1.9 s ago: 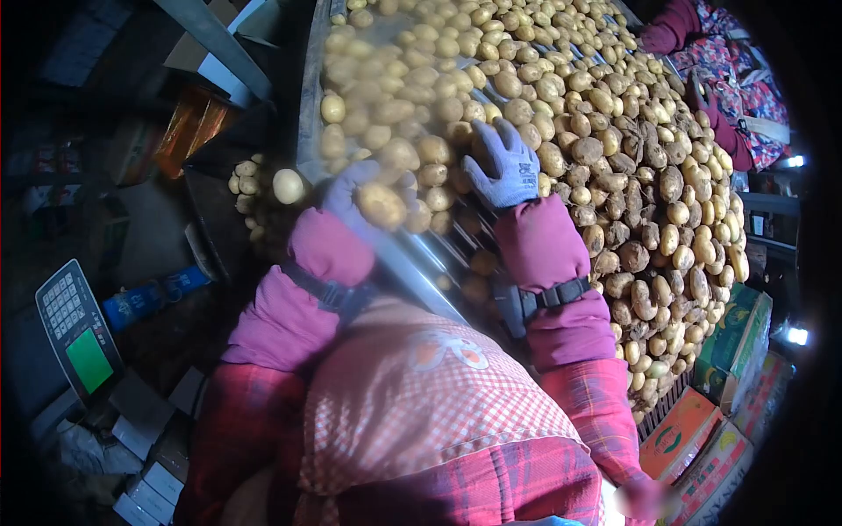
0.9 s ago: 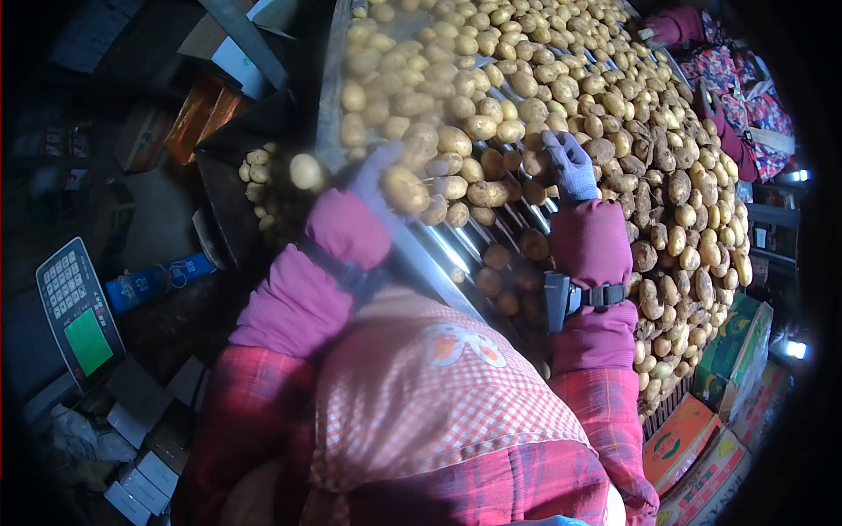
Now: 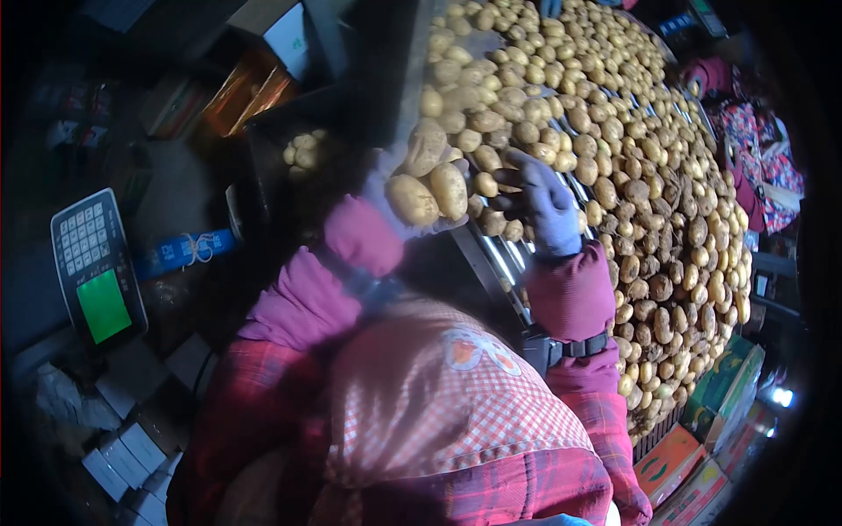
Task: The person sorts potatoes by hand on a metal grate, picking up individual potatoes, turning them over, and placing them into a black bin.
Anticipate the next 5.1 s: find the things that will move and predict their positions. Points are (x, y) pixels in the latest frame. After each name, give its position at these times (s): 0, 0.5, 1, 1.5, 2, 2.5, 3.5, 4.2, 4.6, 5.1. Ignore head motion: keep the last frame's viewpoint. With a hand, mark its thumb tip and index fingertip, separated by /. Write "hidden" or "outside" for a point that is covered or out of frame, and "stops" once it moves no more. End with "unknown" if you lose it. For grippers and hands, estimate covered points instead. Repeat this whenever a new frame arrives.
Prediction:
brownish potato: (425, 147) (286, 170) (327, 187) outside hidden hidden hidden hidden hidden hidden
left hand: (395, 143)/(444, 146) (289, 176)/(301, 174) (313, 176)/(339, 176) outside (491, 208)/(503, 187) (505, 225)/(504, 207) stops
right hand: (527, 168)/(509, 156) (466, 243)/(478, 209) (472, 248)/(474, 222) (567, 238)/(569, 223) (561, 197)/(569, 169) (543, 162)/(548, 149) (539, 165)/(544, 153) stops

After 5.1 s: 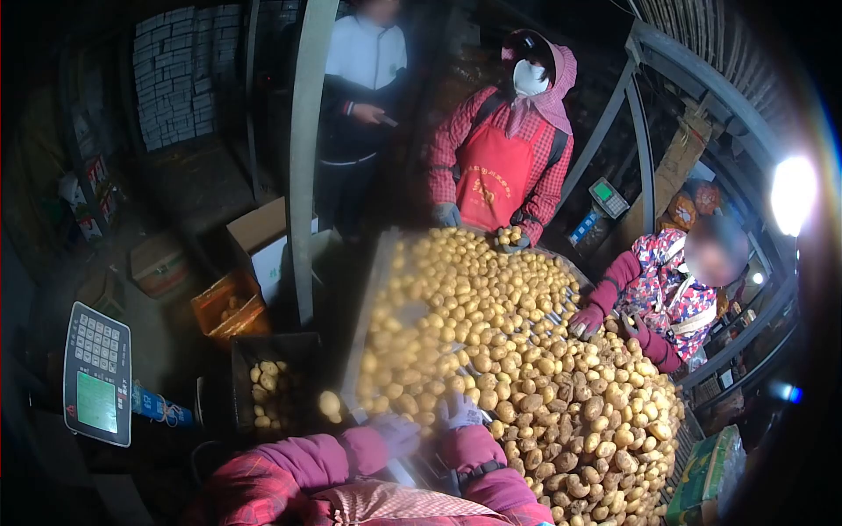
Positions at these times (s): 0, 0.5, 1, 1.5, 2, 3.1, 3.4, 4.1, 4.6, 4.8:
left hand: (415, 445)/(415, 435) (416, 439)/(417, 428) (383, 408)/(392, 405) (389, 424)/(398, 419) (389, 419)/(398, 421) (385, 404)/(395, 403) (388, 409)/(392, 409) (384, 408)/(391, 410) (378, 401)/(392, 404) (375, 399)/(392, 405)
right hand: (441, 403)/(450, 393) (444, 401)/(454, 395) (434, 413)/(448, 394) (418, 429)/(436, 406) (417, 431)/(440, 405) (425, 427)/(440, 405) (469, 456)/(474, 441) (438, 453)/(443, 441) (416, 405)/(429, 387) (423, 400)/(429, 387)

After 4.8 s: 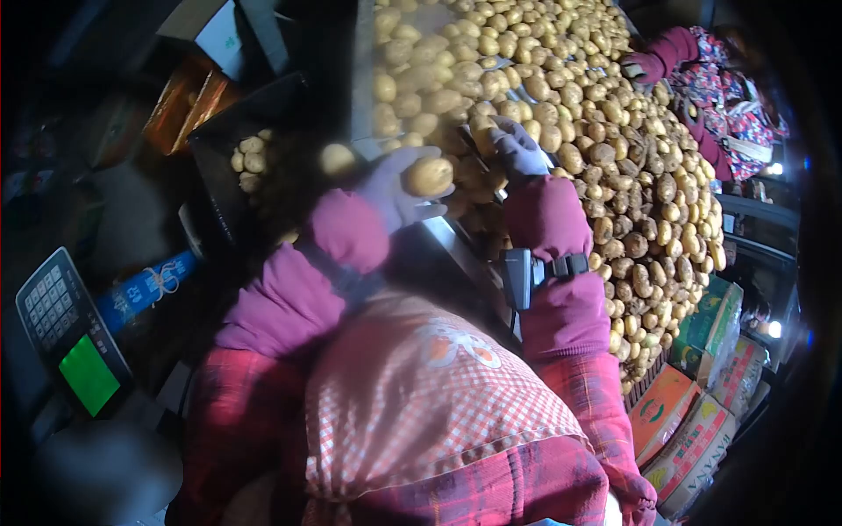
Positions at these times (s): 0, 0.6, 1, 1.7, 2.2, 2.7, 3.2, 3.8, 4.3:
round yellow potato: (428, 176) (462, 201) (503, 208) (508, 225) (503, 228) (501, 217) (318, 188) hidden hidden
large blemished potato: (484, 133) (513, 144) (524, 163) (535, 184) (522, 174) (522, 160) (334, 143) hidden hidden
left hand: (411, 144)/(435, 150) (476, 158)/(484, 163) (522, 157)/(522, 176) (531, 178)/(524, 183) (539, 197)/(526, 166) (527, 177)/(524, 167) (309, 146)/(329, 124) (317, 154)/(336, 147) (485, 240)/(482, 233)
right hand: (479, 138)/(482, 118) (538, 136)/(499, 147) (562, 151)/(532, 147) (570, 154)/(528, 144) (567, 171)/(533, 145) (547, 158)/(538, 155) (548, 199)/(544, 185) (544, 229)/(542, 213) (508, 232)/(519, 225)

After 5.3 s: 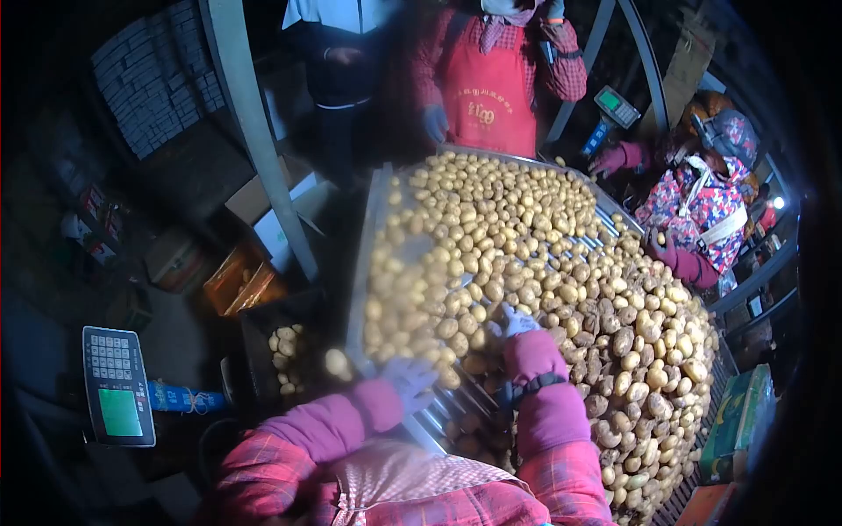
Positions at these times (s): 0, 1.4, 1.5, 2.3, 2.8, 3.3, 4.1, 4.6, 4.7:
round speckled potato: hidden (432, 376) (433, 378) (443, 377) (434, 372) (425, 387) (312, 407) hidden hidden
long tan potato: hidden hidden hidden hidden (416, 355) (404, 368) (289, 399) (338, 386) (366, 382)
oval tan potato: hidden hidden hidden hidden hidden (470, 348) (308, 385) hidden hidden
left hand: (426, 399)/(434, 378) (421, 376)/(421, 372) (420, 375)/(422, 369) (445, 386)/(442, 366) (406, 339)/(440, 340) (387, 354)/(423, 351) (285, 393)/(300, 377) (332, 376)/(344, 365) (361, 376)/(372, 362)
right hand: (490, 326)/(507, 304) (432, 414)/(438, 388) (455, 416)/(457, 396) (453, 355)/(465, 338) (489, 337)/(497, 321) (485, 333)/(462, 331) (442, 380)/(436, 370) (444, 426)/(447, 393) (443, 431)/(444, 397)

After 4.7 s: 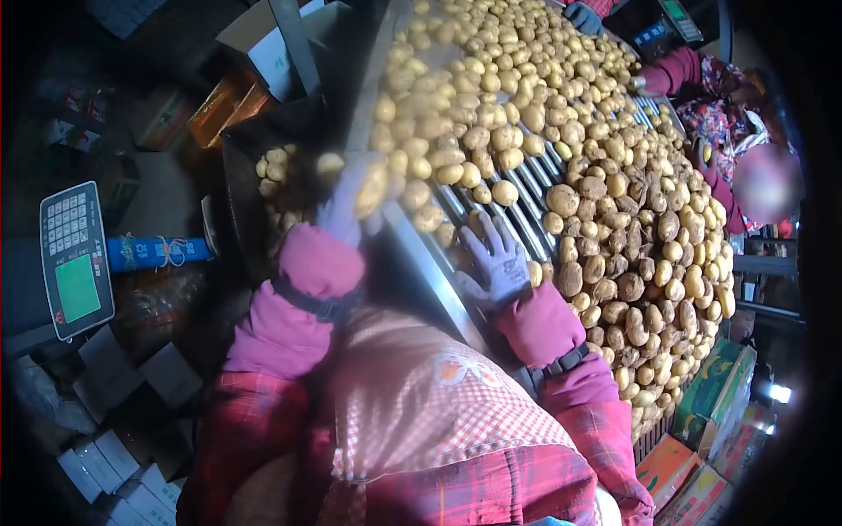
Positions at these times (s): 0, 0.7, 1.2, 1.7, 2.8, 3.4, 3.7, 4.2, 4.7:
long tan potato: (370, 187) (405, 178) (409, 175) (421, 170) (421, 176) (438, 138) (440, 153) (443, 158) (437, 172)
plump yellow potato: hidden hidden hidden hidden hidden (463, 114) (468, 134) (467, 141) (463, 152)
left hand: (364, 175)/(382, 161) (393, 157)/(399, 149) (397, 149)/(418, 146) (426, 182)/(419, 148) (406, 164)/(419, 145) (450, 107)/(476, 119) (454, 123)/(472, 130) (458, 133)/(474, 137) (454, 139)/(472, 145)
right hand: (460, 275)/(466, 228) (492, 189)/(496, 163) (507, 169)/(523, 146) (518, 154)/(533, 135) (520, 117)/(538, 106) (558, 119)/(572, 113) (529, 104)/(545, 89) (569, 108)/(583, 101) (572, 135)/(584, 121)

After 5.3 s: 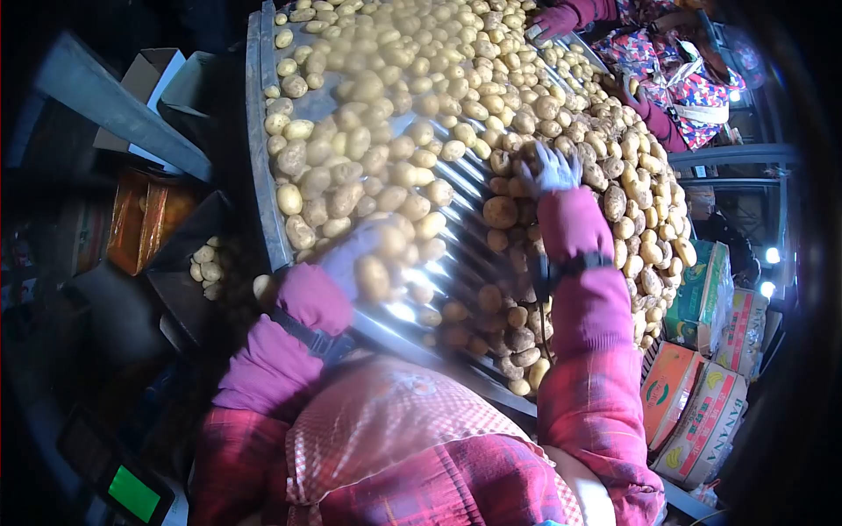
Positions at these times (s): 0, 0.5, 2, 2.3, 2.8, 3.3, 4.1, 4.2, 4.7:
long tan potato: (372, 277) (371, 280) (372, 261) (363, 261) (377, 264) (295, 281) (240, 369) (253, 363) hidden
pair of yellow potatoes: hidden hidden hidden hidden (472, 160) (411, 233) (350, 281) (350, 291) (257, 345)
left hand: (378, 233)/(402, 224) (375, 235)/(396, 227) (378, 225)/(395, 209) (344, 218)/(377, 214) (357, 223)/(379, 210) (264, 258)/(302, 245) (222, 351)/(224, 342) (238, 345)/(237, 341) (230, 323)/(257, 303)
right hand: (522, 163)/(534, 148) (476, 207)/(474, 183) (457, 125)/(460, 109) (452, 132)/(457, 115) (462, 156)/(453, 144) (450, 206)/(402, 198) (371, 264)/(338, 247) (372, 268)/(334, 255) (266, 348)/(250, 302)

